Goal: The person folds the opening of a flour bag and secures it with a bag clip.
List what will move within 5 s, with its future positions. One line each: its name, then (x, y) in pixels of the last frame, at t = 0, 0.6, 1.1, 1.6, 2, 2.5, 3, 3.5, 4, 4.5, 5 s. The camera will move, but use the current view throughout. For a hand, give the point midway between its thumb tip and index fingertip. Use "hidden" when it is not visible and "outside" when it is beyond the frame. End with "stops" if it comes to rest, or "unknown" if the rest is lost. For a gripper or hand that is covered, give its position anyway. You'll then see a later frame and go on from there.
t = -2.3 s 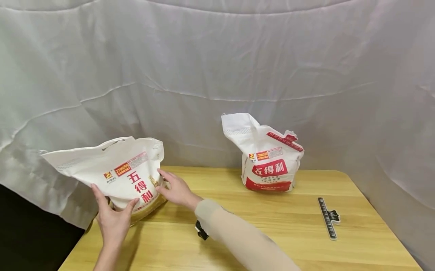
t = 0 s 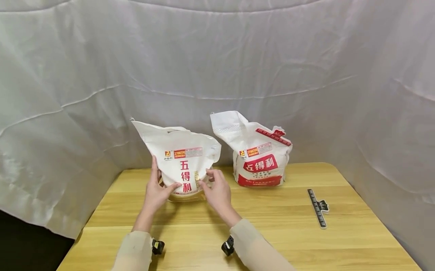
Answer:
left hand: (168, 171) (169, 171) (167, 166) (169, 153) (174, 138) (185, 129) (192, 130) (192, 129) (189, 137) (183, 140) (180, 145)
right hand: (204, 176) (208, 175) (216, 171) (226, 161) (227, 151) (223, 146) (219, 145) (220, 146) (219, 147) (219, 151) (217, 153)

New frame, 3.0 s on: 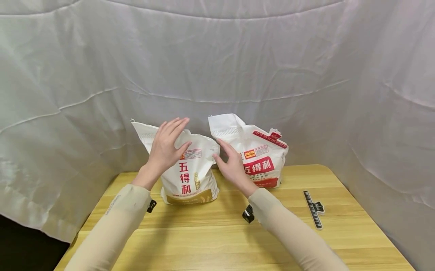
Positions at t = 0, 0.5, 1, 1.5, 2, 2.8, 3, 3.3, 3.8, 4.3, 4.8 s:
left hand: (191, 132) (191, 131) (187, 139) (181, 142) (178, 147) (187, 142) (188, 141) (186, 140) (184, 140) (182, 142) (181, 143)
right hand: (217, 147) (217, 148) (217, 149) (217, 153) (214, 155) stops

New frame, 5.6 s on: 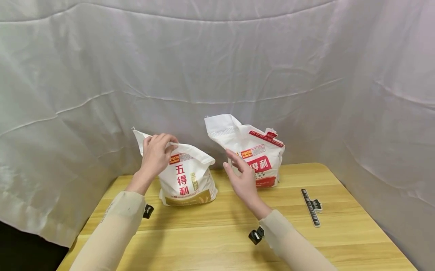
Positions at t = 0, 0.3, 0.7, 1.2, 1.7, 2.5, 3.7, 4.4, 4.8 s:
right hand: (227, 157) (240, 157) (257, 160) (274, 169) (291, 176) (314, 185) (317, 200) stops

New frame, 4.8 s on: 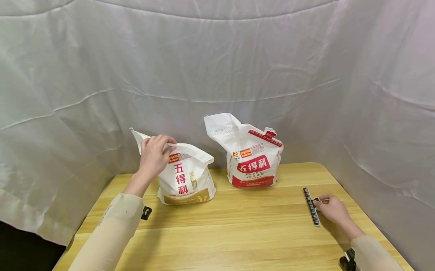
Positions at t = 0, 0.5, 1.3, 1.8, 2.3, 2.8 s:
black bag clip: (312, 206) (308, 203) (297, 191) (284, 181) (270, 173) (257, 164)
right hand: (318, 200) (315, 196) (303, 186) (290, 176) (277, 168) (262, 159)

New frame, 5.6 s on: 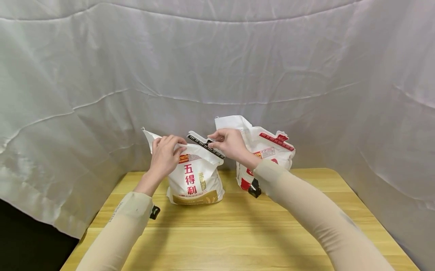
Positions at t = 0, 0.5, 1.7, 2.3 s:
right hand: (210, 143) (206, 145) (204, 150) (203, 149)

